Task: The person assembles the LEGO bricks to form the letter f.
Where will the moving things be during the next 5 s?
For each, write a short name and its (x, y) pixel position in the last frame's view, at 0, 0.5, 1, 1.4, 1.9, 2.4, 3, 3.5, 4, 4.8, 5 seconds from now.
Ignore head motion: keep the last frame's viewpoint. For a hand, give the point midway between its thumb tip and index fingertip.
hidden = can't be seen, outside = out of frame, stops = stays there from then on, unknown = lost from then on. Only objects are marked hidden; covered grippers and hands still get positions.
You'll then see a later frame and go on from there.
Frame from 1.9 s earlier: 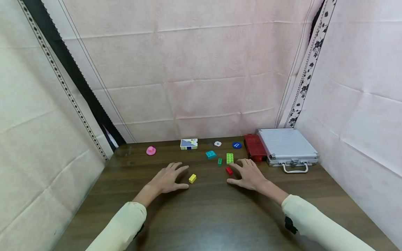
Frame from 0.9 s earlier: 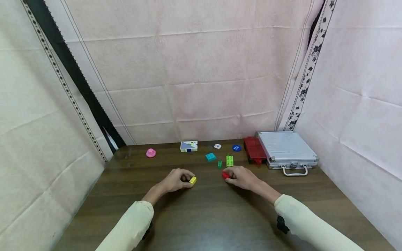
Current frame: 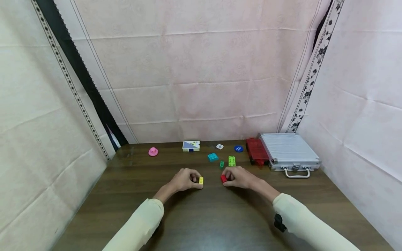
small red LEGO brick: (224, 178) (220, 179) (208, 177) (203, 177) stops
right hand: (222, 180) (217, 180) (205, 179) (200, 178) (199, 178) (199, 180) (199, 179) (208, 170) (225, 163) (233, 164) (234, 163)

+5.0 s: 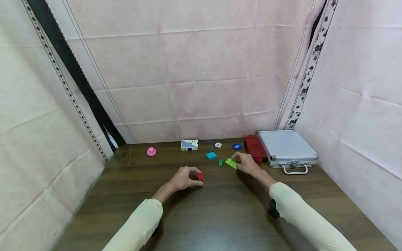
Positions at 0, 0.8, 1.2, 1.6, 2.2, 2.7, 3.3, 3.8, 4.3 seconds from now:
long lime green LEGO brick: (232, 164) (232, 162) (226, 161) (216, 163) (205, 172) (202, 174) stops
right hand: (233, 161) (230, 162) (224, 160) (213, 162) (202, 172) (200, 175) stops

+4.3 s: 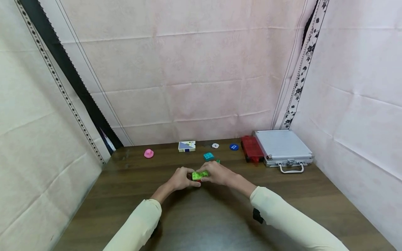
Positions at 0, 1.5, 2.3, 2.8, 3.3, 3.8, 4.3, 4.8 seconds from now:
small dark green LEGO brick: (218, 162) (217, 162) (215, 163) (205, 166) (200, 169) (197, 172) stops
right hand: (197, 177) (215, 163) (212, 164) (203, 167) (197, 171) (195, 173) stops

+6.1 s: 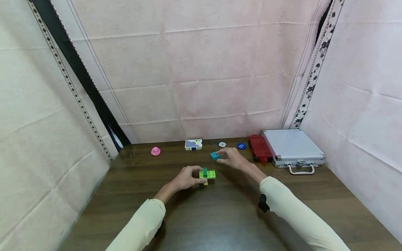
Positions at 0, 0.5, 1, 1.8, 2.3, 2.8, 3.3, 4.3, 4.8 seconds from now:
teal LEGO brick: (215, 156) (215, 156) (220, 159) (220, 159) (214, 163) (208, 168) stops
right hand: (215, 158) (215, 156) (217, 160) (215, 159) (209, 164) (203, 170) (203, 170) (204, 171) (207, 170)

